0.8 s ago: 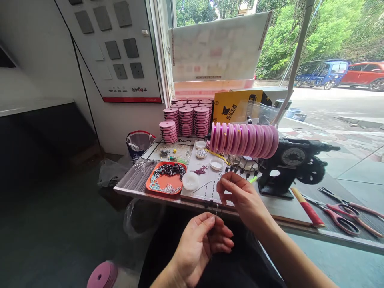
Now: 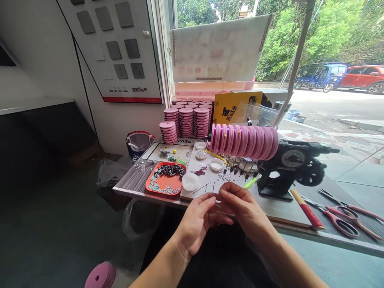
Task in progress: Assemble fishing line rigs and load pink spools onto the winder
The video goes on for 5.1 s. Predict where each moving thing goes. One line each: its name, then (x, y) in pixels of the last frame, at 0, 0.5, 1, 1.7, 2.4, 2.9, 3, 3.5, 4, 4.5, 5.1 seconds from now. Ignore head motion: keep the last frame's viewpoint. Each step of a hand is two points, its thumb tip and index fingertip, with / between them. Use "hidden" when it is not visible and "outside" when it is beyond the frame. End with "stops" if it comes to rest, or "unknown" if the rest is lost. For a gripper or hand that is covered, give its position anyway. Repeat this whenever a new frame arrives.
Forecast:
fishing line rig with black beads: hidden hidden hidden (230, 177) (220, 205) (221, 207) (221, 207) (221, 198) (226, 180) (220, 198) (220, 201)
left hand: (218, 199)/(226, 198) (223, 201)/(225, 202) (223, 201)/(221, 202) (239, 181)/(244, 189) (223, 221)/(224, 234) (222, 238)/(230, 227) (221, 239)/(230, 228) (231, 230)/(238, 218) (235, 177)/(234, 185) (226, 208)/(225, 217) (222, 213)/(224, 223)
right hand: (222, 191)/(224, 198) (221, 193)/(222, 201) (227, 184)/(225, 188) (234, 168)/(233, 174) (232, 172)/(230, 172) (234, 171)/(233, 172) (234, 170)/(233, 171) (232, 161)/(232, 167) (231, 166)/(233, 173) stops

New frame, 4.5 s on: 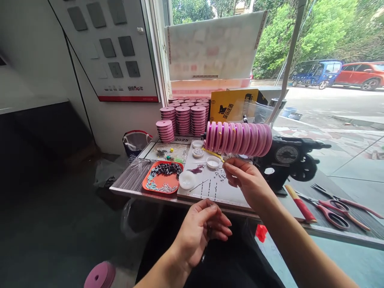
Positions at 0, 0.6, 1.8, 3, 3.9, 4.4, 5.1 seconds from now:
fishing line rig with black beads: hidden hidden hidden hidden (231, 180) (222, 202) (221, 213)
left hand: (221, 205)/(220, 215) (217, 210)/(219, 220) (216, 219)/(217, 225) (220, 205)/(221, 205) (239, 184)/(244, 198) (227, 217)/(230, 233) (224, 237)/(227, 217)
right hand: (224, 165)/(229, 173) (225, 164)/(228, 171) (226, 164)/(229, 171) (221, 193)/(221, 201) (234, 166)/(229, 169) (232, 168)/(230, 170) (220, 219)/(216, 214)

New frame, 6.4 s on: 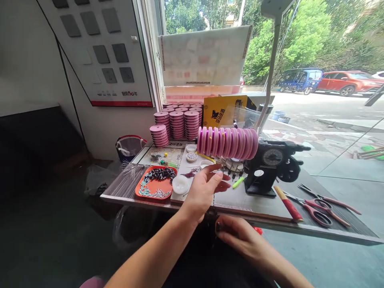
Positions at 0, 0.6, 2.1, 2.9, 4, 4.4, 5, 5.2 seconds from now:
fishing line rig with black beads: (217, 216) (219, 181) (214, 203) (214, 204) (214, 199) stops
fishing line rig with black beads: hidden hidden hidden hidden hidden hidden (223, 193) (225, 178)
left hand: (221, 173)/(222, 167) (227, 176)/(226, 184) (216, 216)/(217, 226) (213, 223)/(214, 227) (219, 209)/(222, 209) (221, 207)/(224, 209) (226, 205)/(217, 183) (232, 184)/(233, 177)
right hand: (217, 233)/(219, 236) (221, 166)/(223, 172) (222, 167)/(224, 173) (222, 168)/(224, 173) (217, 201)/(219, 208) (217, 198)/(220, 209) (224, 165)/(224, 170) (228, 171)/(228, 176)

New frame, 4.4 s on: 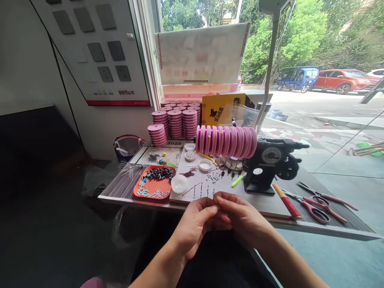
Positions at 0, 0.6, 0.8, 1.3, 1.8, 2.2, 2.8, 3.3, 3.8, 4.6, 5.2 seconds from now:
fishing line rig with black beads: hidden (223, 193) (225, 178) (222, 202) (222, 205) (222, 205) (222, 207) (225, 181) (222, 197) (222, 203) (221, 204)
left hand: (220, 207)/(224, 208) (226, 205)/(216, 182) (232, 183)/(232, 177) (225, 211)/(229, 227) (225, 218)/(226, 233) (221, 221)/(227, 231) (220, 244)/(231, 228) (233, 166)/(239, 170) (226, 197)/(224, 209) (221, 209)/(221, 220) (217, 214)/(218, 223)
right hand: (217, 198)/(219, 209) (223, 165)/(224, 170) (227, 170)/(228, 176) (227, 173)/(225, 177) (226, 175)/(226, 177) (226, 173)/(226, 176) (229, 168)/(225, 171) (228, 166)/(229, 171) stops

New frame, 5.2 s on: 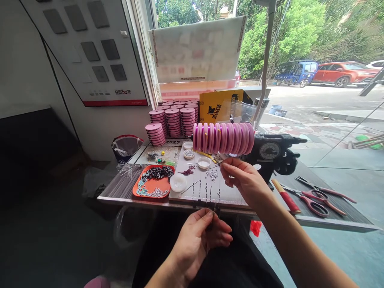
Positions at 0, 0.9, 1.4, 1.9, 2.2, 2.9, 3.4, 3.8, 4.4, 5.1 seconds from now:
fishing line rig with black beads: (218, 202) (217, 198) (218, 198) (219, 197) (219, 197) stops
fishing line rig with black beads: hidden hidden hidden hidden hidden (232, 174) (221, 196) (221, 202) (221, 204) (229, 176)
left hand: (215, 211)/(216, 220) (218, 203)/(222, 203) (222, 203)/(224, 203) (223, 203)/(225, 203) (222, 201)/(222, 201) (237, 180)/(237, 175) (228, 205)/(228, 216) (223, 217)/(224, 228) (227, 240)/(230, 225) (239, 163)/(240, 168)
right hand: (223, 165)/(226, 171) (221, 195)/(223, 203) (219, 196)/(221, 205) (221, 193)/(223, 202) (224, 189)/(221, 193) (237, 165)/(238, 171) (232, 167)/(232, 173) (232, 168)/(233, 172) (235, 166)/(237, 171) (233, 161)/(235, 166)

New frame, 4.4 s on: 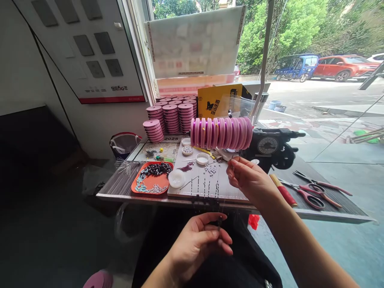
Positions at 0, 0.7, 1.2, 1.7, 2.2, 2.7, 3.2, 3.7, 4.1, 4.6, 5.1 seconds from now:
fishing line rig with black beads: (218, 198) (226, 171) (219, 188) (217, 193) (217, 195) (217, 196) (217, 195) (217, 191) (217, 190) (218, 187) (219, 184)
fishing line rig with black beads: hidden hidden hidden hidden hidden hidden hidden hidden hidden (236, 175) (231, 189)
left hand: (224, 234)/(227, 219) (236, 158)/(237, 163) (227, 191)/(225, 203) (223, 202)/(223, 214) (221, 207)/(222, 219) (217, 213)/(219, 223) (220, 213)/(224, 214) (221, 197)/(226, 198) (222, 197)/(221, 199) (236, 188)/(233, 178) (234, 192)/(235, 201)
right hand: (232, 161)/(234, 166) (230, 156)/(232, 161) (227, 159)/(232, 165) (228, 159)/(231, 165) (228, 159)/(232, 166) (228, 160)/(233, 167) (221, 187)/(225, 196) (221, 189)/(222, 198) (228, 180)/(226, 184) (237, 159)/(237, 165) (235, 164)/(236, 170)

